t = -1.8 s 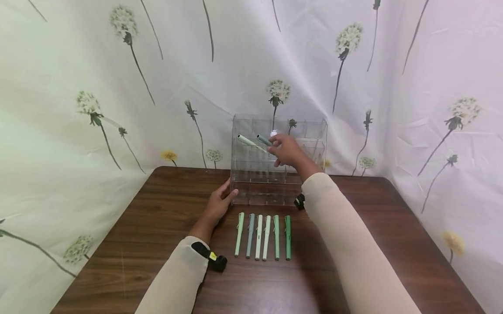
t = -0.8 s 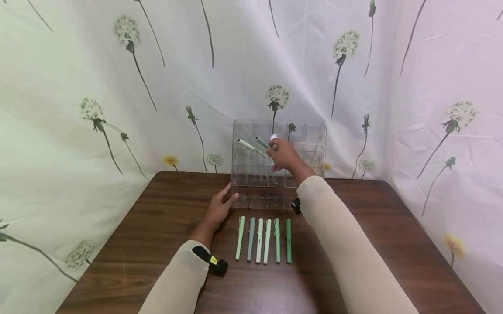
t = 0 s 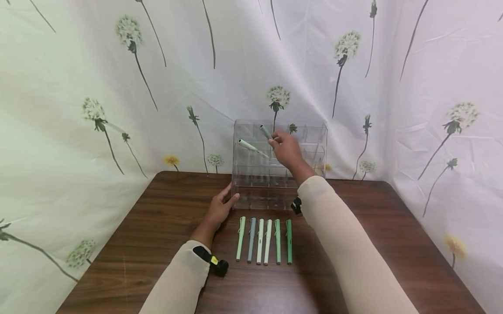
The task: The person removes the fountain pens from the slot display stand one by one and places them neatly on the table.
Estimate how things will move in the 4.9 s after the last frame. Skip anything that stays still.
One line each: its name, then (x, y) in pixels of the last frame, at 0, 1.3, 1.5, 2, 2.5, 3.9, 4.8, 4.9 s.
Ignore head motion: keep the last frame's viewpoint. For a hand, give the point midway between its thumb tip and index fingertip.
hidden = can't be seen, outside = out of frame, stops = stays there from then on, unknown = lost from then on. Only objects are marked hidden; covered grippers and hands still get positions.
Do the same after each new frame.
grey-blue fountain pen: (271, 139) (276, 158) (278, 165) (284, 187) (289, 209) (300, 237) stops
right hand: (258, 139) (264, 159) (266, 166) (275, 171) (278, 192) (287, 223) (287, 226) (287, 227)

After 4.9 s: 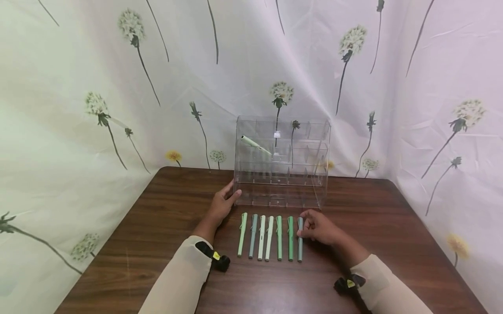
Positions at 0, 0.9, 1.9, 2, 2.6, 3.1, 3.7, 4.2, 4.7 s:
right hand: (288, 224) (290, 222) (290, 215) (289, 214) (286, 203) (279, 180) (270, 153) (262, 142) (250, 142)

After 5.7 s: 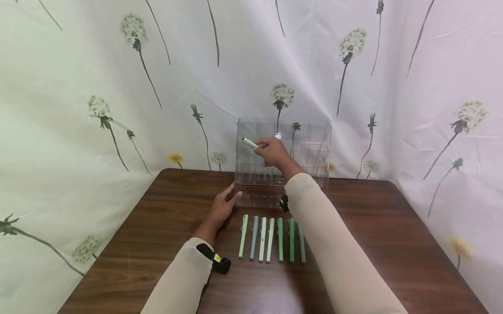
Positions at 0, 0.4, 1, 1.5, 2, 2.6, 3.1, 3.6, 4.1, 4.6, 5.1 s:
pale mint fountain pen: (256, 147) (256, 147) (257, 141) (260, 131) (270, 135) (283, 155) (292, 178) (301, 203) (310, 217) (315, 226) (315, 233)
right hand: (243, 146) (243, 147) (244, 140) (247, 129) (257, 132) (271, 154) (283, 165) (291, 186) (300, 201) (306, 211) (304, 219)

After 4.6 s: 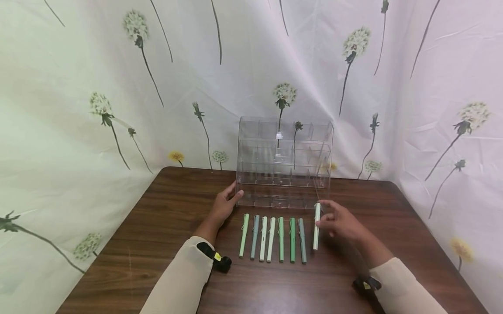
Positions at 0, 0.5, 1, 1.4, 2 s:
pale mint fountain pen: (317, 226) (316, 233) (314, 237) (313, 240) (312, 241)
right hand: (307, 211) (305, 219) (302, 223) (301, 226) (300, 227)

